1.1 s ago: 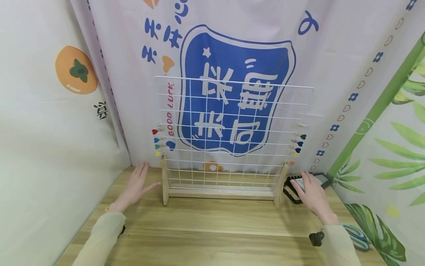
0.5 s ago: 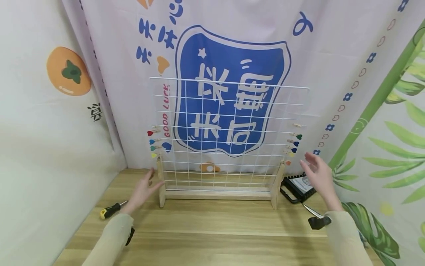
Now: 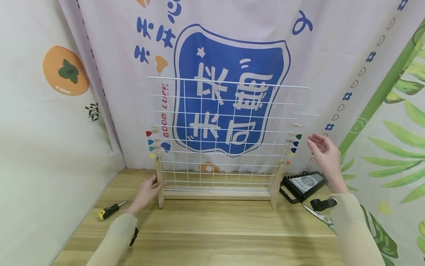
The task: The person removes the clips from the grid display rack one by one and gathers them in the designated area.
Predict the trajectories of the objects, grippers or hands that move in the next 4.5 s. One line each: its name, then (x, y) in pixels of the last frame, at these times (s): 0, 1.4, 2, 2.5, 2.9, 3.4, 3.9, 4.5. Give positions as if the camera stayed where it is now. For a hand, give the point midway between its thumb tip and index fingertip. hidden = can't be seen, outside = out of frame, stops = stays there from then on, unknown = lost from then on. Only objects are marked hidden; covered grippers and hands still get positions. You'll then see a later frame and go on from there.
white heart wooden clip: (297, 125) (299, 126) (299, 127) (306, 127) (310, 136) (297, 163) (277, 187) (256, 206)
right hand: (305, 137) (299, 127) (299, 128) (306, 128) (310, 137) (297, 165) (275, 187) (253, 205)

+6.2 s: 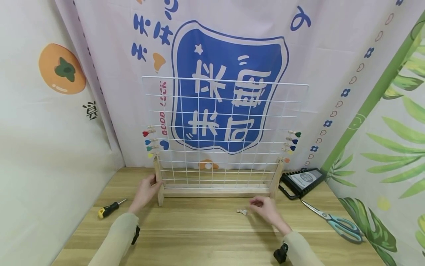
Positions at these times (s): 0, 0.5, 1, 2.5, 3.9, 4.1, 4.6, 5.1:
green heart wooden clip: (296, 134) (296, 134) (296, 134) (301, 136) (263, 205) (258, 210) (254, 212) (254, 213)
right hand: (244, 203) (273, 164) (299, 135) (299, 136) (259, 204) (256, 208) (253, 211) (252, 212)

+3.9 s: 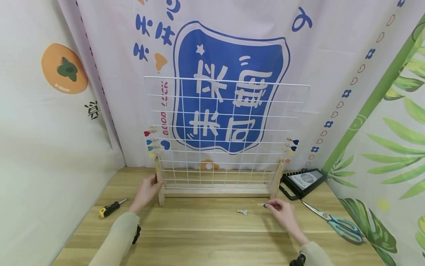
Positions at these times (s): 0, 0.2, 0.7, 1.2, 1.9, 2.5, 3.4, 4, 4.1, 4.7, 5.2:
green heart wooden clip: (264, 205) (259, 210) (255, 212) stops
dark blue heart wooden clip: (294, 141) (294, 141) (294, 141) (294, 141) (294, 141) (293, 141) (293, 142) (294, 149) (292, 154) (264, 190) (245, 214)
right hand: (260, 204) (256, 209) (253, 211) (252, 212) (270, 182) (293, 143) (293, 142) (294, 151) (291, 155) (262, 190) (243, 214)

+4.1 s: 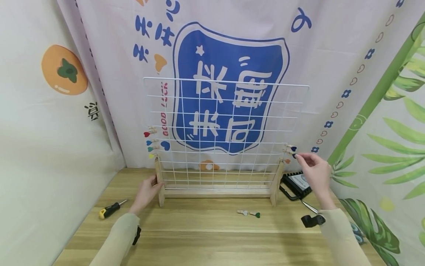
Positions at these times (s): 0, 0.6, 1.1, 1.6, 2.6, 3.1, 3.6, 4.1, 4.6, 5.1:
dark blue heart wooden clip: (292, 154) (264, 190) (245, 215) (243, 221) stops
dark blue heart wooden clip: (292, 148) (292, 148) (292, 148) (292, 148) (292, 148) (292, 148) (291, 147) (291, 148) (295, 153) (284, 176)
right hand: (291, 155) (262, 190) (243, 215) (240, 219) (253, 197) (288, 157) (289, 149) (289, 149) (294, 154) (283, 178)

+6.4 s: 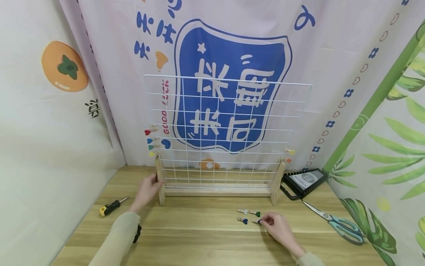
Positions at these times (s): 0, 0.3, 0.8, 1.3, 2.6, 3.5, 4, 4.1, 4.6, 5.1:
yellow heart wooden clip: (290, 151) (290, 151) (290, 151) (290, 151) (294, 153) (275, 193) (254, 219) (252, 221) (247, 232) (245, 231)
right hand: (254, 221) (255, 222) (261, 209) (285, 167) (292, 154) (271, 194) (251, 219) (249, 222) (244, 231) (241, 232)

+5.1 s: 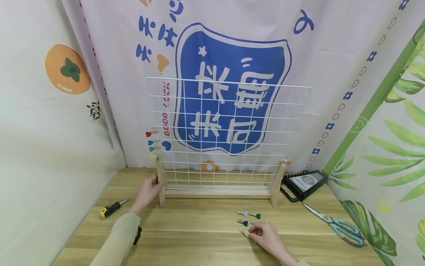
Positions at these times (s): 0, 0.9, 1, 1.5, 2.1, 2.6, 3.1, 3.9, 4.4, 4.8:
orange heart wooden clip: (287, 162) (287, 162) (287, 162) (287, 162) (287, 162) (286, 162) (288, 163) (275, 199) (261, 224) (257, 232)
right hand: (241, 233) (256, 207) (263, 197) (289, 165) (285, 164) (282, 165) (287, 165) (273, 200) (259, 225) (255, 231)

